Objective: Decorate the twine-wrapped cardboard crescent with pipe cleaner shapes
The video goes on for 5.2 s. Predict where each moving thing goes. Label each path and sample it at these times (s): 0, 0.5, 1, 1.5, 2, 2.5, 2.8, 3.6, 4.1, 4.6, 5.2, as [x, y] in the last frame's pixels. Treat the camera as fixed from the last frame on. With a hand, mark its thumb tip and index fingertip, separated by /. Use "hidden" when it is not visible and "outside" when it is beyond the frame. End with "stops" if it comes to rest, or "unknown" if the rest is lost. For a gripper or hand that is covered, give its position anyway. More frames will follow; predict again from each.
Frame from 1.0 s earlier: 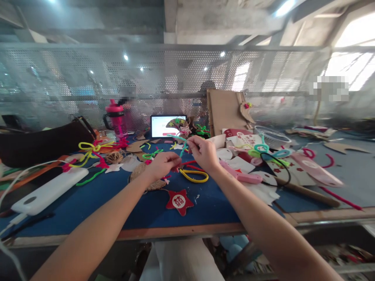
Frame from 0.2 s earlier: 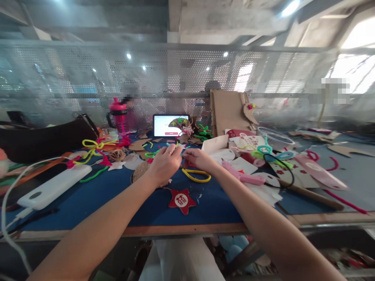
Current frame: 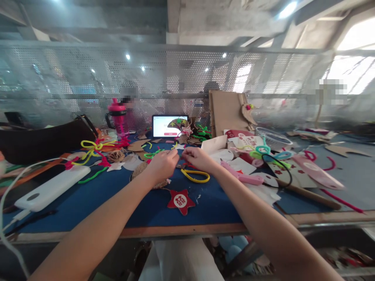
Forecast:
light blue pipe cleaner: [180, 156] [179, 150] [179, 153] [179, 153] [179, 150] [177, 145] [176, 147] [179, 154] [180, 155] [179, 150] [181, 141]
left hand: [177, 158]/[176, 161] [172, 151]/[167, 161] [176, 156]/[174, 162] [180, 154]/[178, 163] [179, 156]/[176, 158] [176, 154]/[171, 157] [176, 155]/[170, 158] [174, 153]/[177, 148] [178, 157]/[177, 165] [179, 151]/[180, 156] [180, 150]/[176, 150]
right hand: [183, 157]/[184, 159] [185, 146]/[186, 157] [185, 148]/[188, 157] [190, 141]/[189, 149] [178, 151]/[182, 151] [181, 150]/[183, 153] [182, 149]/[184, 154] [182, 155]/[185, 158] [183, 154]/[183, 158] [183, 151]/[182, 154] [181, 153]/[180, 152]

